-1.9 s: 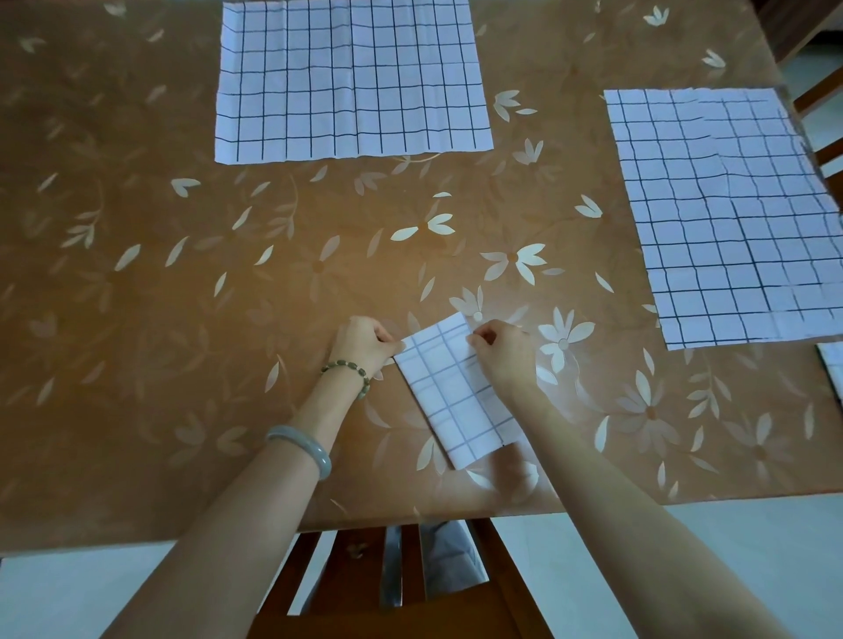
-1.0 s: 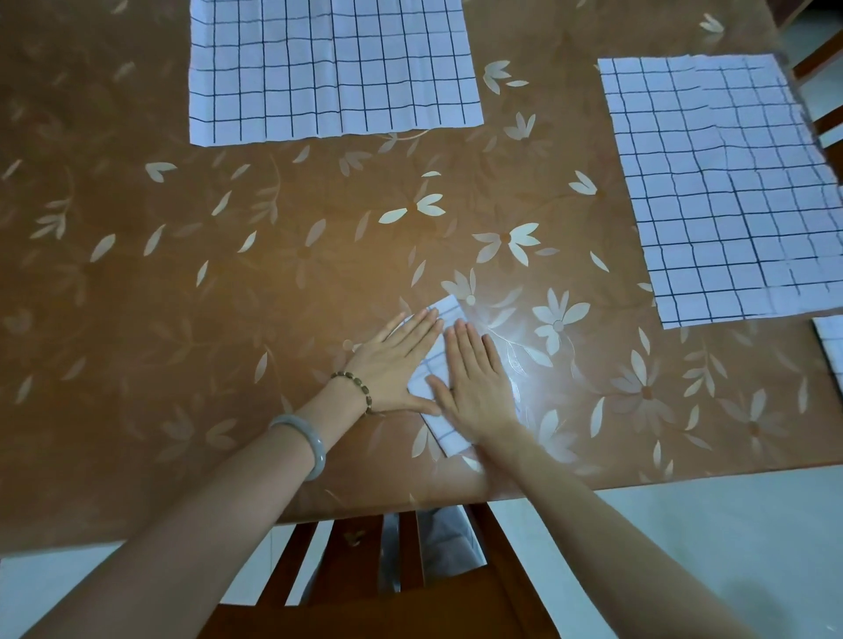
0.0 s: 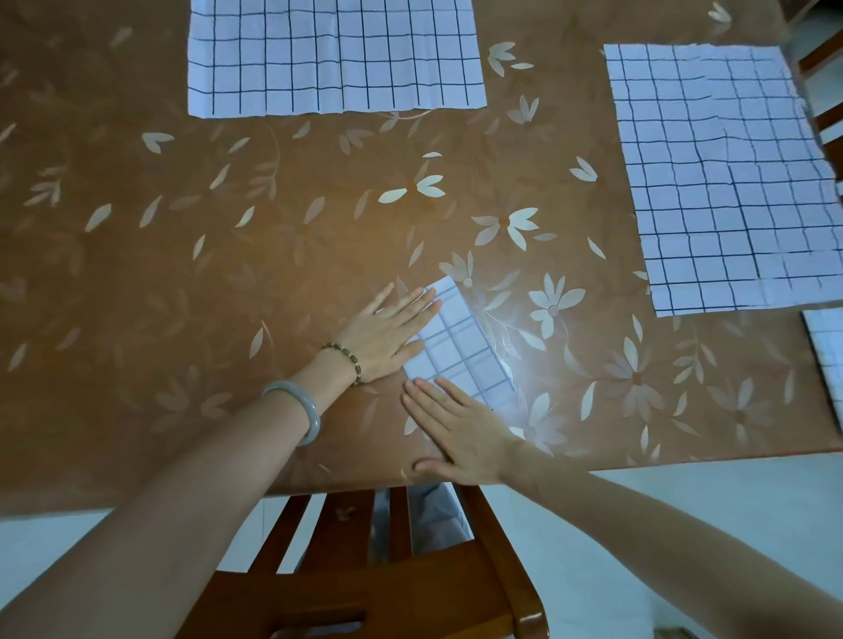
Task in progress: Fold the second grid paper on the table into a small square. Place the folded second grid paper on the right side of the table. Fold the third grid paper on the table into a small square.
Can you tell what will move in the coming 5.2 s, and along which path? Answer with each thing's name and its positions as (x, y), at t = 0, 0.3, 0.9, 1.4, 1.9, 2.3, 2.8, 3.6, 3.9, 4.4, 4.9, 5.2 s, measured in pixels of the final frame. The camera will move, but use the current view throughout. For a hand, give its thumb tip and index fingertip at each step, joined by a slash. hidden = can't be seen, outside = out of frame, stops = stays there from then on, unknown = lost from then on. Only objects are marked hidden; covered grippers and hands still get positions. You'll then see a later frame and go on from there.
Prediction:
white grid paper: (452, 356) (448, 354) (446, 356) (448, 355) (449, 361) (482, 332) (666, 383) (826, 414) (792, 388) (772, 379) (803, 381) (816, 356)
left hand: (421, 338)/(434, 298) (432, 359)/(435, 296) (435, 375)/(434, 293) (435, 328)/(405, 279) (435, 332)/(424, 329) (448, 303)/(445, 295) (631, 356)/(607, 355) (799, 361)/(791, 362) (781, 331)/(774, 320) (758, 322)/(752, 314) (809, 319)/(800, 295) outside
right hand: (415, 458)/(411, 392) (439, 422)/(436, 367) (463, 374)/(485, 335) (449, 401)/(463, 372) (464, 361)/(491, 312) (516, 394)/(521, 361) (725, 448)/(719, 425) outside (822, 451)/(803, 443) (797, 438)/(842, 451) outside outside

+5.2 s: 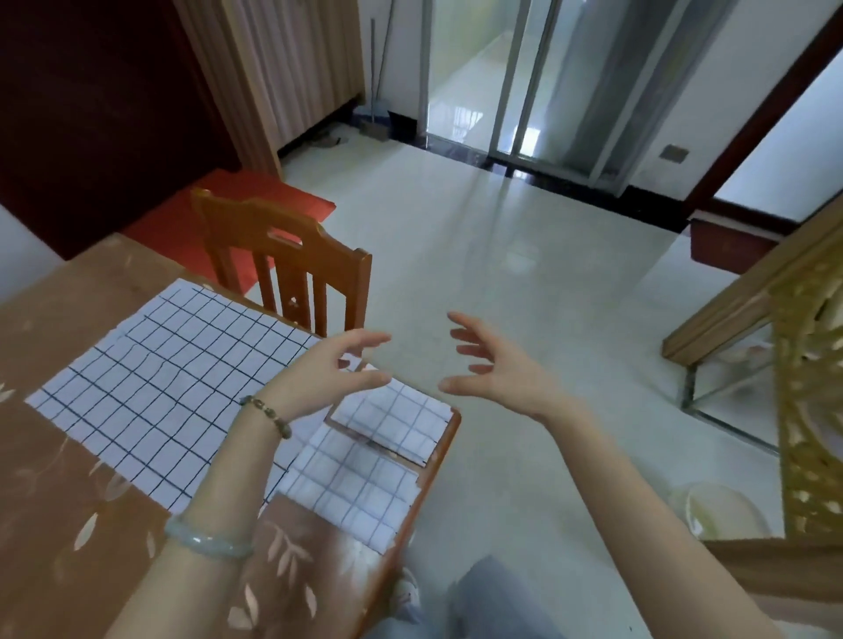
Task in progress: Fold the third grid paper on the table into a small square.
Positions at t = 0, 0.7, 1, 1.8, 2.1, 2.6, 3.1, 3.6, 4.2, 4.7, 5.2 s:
left hand: (391, 374)/(392, 328) (542, 217)/(465, 167) (537, 179)/(467, 143) (371, 87)/(318, 60) (314, 67)/(259, 44) (201, 32)/(142, 20) (40, 56)/outside outside outside outside outside
right hand: (438, 386)/(445, 317) (584, 229)/(598, 167) (576, 177)/(576, 122) (402, 84)/(387, 43) (340, 67)/(324, 26) (219, 34)/outside (63, 64)/(9, 21) outside outside outside outside

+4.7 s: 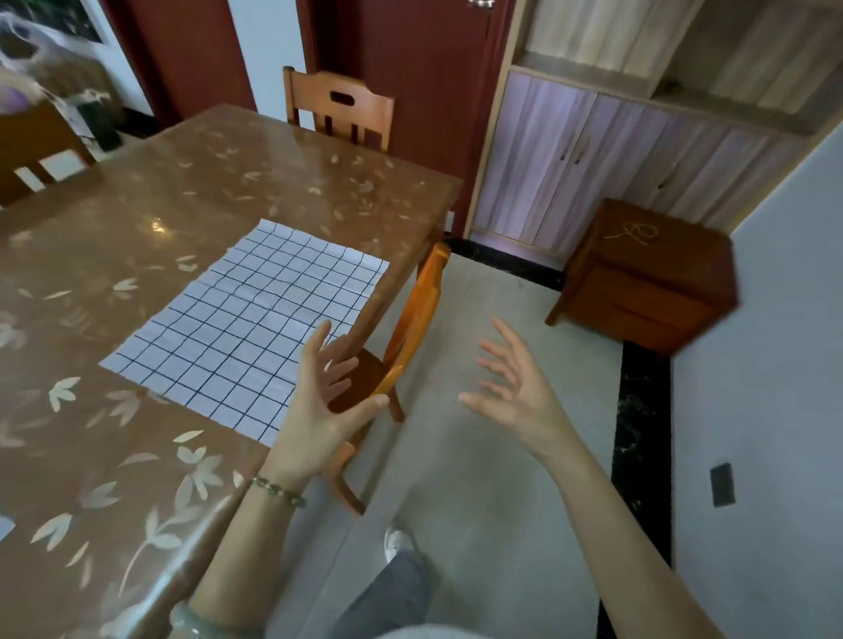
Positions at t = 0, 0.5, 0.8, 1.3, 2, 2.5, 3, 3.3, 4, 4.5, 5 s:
white grid paper: (261, 320) (261, 320) (261, 320) (261, 320) (261, 320) (271, 310) (271, 313) (268, 308) (270, 297) (283, 248) (305, 269)
left hand: (391, 402)/(334, 315) (341, 270)/(276, 233) (312, 249)/(239, 235) (283, 258)/(207, 258) (244, 363)/(198, 390) (237, 386)/(208, 415) (224, 388)/(184, 412) (207, 352)/(178, 390) (184, 326)/(193, 328) (266, 212)/(277, 220) (266, 260)/(246, 274)
right hand: (454, 395)/(491, 319) (381, 267)/(386, 204) (347, 236)/(333, 185) (314, 231)/(282, 191) (321, 294)/(279, 263) (335, 311)/(294, 284) (299, 327)/(254, 307) (303, 331)/(253, 310) (289, 320)/(252, 300) (227, 206)/(229, 229) (290, 240)/(290, 238)

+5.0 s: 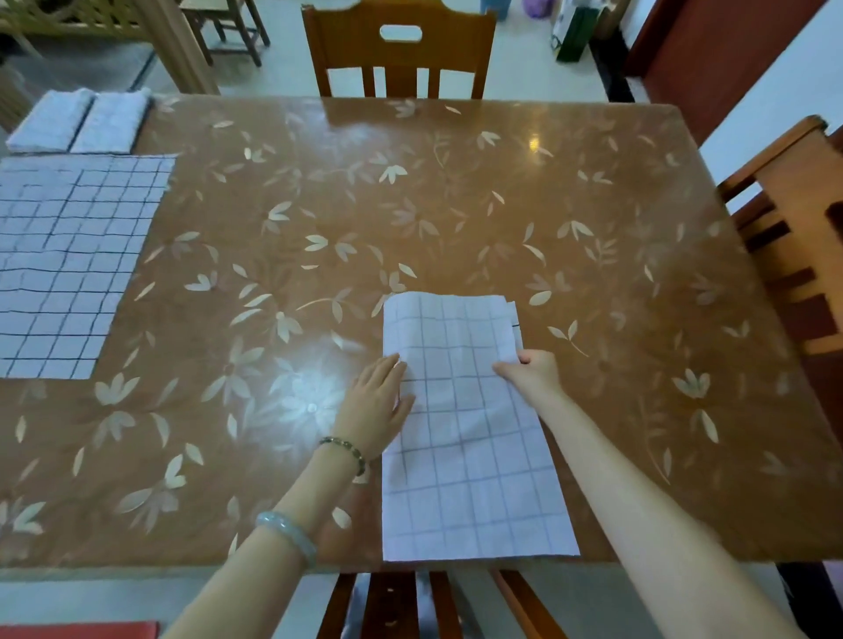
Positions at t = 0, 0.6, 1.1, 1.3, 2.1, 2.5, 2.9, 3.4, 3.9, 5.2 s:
left hand: (416, 391)/(402, 366) (418, 406)/(390, 387) (417, 411)/(385, 382) (424, 417)/(388, 370) (417, 361)/(409, 323) (406, 348)/(401, 302) (407, 356)/(400, 305) (409, 388)/(397, 349) (407, 432)/(402, 385) (406, 488)/(405, 414)
right hand: (494, 372)/(496, 369) (510, 367)/(535, 377) (508, 365)/(531, 373) (508, 365)/(519, 353) (418, 401)/(419, 367) (434, 396)/(425, 368) (417, 363)/(413, 334) (412, 346)/(400, 330) (382, 362)/(380, 325) (382, 378)/(390, 315)

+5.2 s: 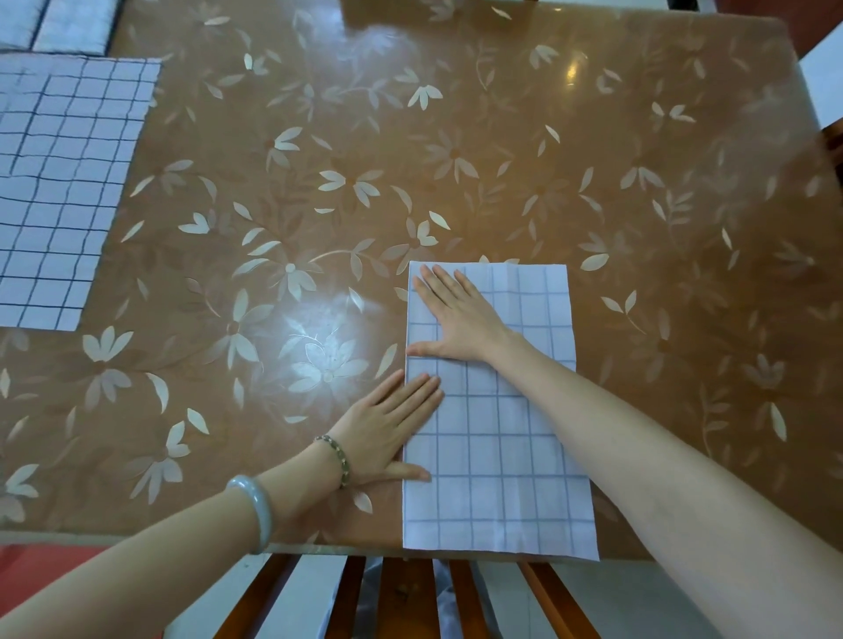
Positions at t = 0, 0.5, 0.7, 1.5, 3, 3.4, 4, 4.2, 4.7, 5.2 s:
white grid paper: (495, 401) (496, 401) (494, 400) (495, 399) (472, 400) (462, 386) (452, 418) stops
left hand: (431, 471)/(431, 388) (415, 567)/(427, 471) (436, 521)/(440, 465) (444, 382)/(420, 384) (375, 364)/(374, 339) (340, 325)/(313, 361) (376, 353)/(366, 345) (368, 383)/(363, 358) (367, 357)/(356, 336) (406, 401)/(398, 360)
right hand: (407, 347)/(417, 274) (404, 346)/(411, 276) (461, 354)/(458, 324) (562, 401)/(559, 377) (578, 350)/(576, 338) (589, 346)/(594, 355) (519, 356)/(522, 360) (517, 353)/(518, 358) (512, 342)/(522, 324) (415, 392)/(427, 350)

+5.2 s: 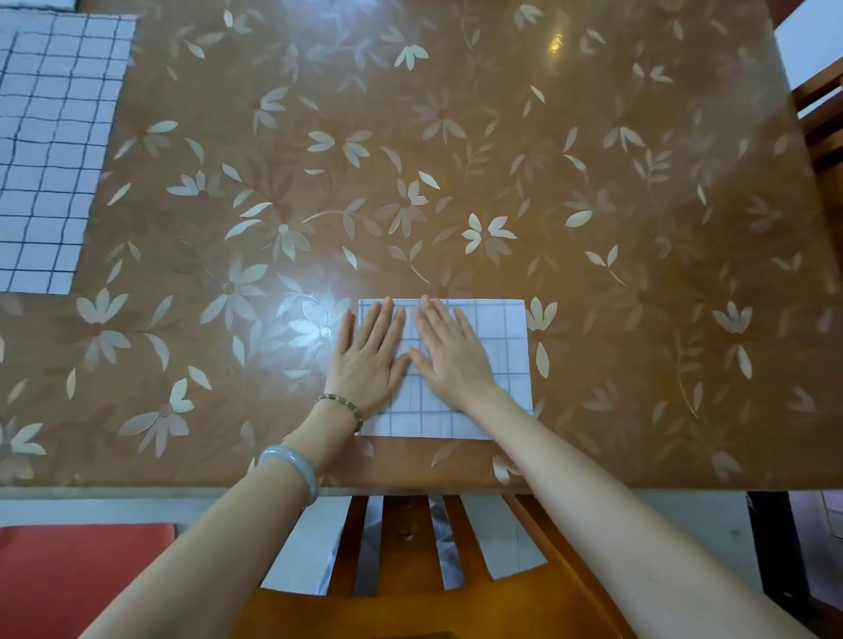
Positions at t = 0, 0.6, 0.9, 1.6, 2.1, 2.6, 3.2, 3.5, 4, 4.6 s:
white grid paper: (441, 366) (440, 366) (439, 367) (442, 368) (443, 367) (450, 367) (487, 372) stops
left hand: (403, 353)/(393, 317) (399, 352)/(394, 312) (396, 350)/(394, 313) (360, 356)/(344, 347) (361, 355)/(351, 358) (384, 336)/(379, 336) (483, 337)/(478, 328) (506, 344)/(495, 336) (470, 348)/(453, 312) (473, 384)/(464, 299)
right hand: (411, 343)/(421, 306) (400, 347)/(411, 309) (454, 363)/(469, 324) (446, 338)/(437, 294) (442, 338)/(441, 294) (463, 343)/(439, 295) (472, 339)/(465, 342) (514, 317)/(507, 334) (508, 324)/(506, 330) (521, 322)/(530, 318)

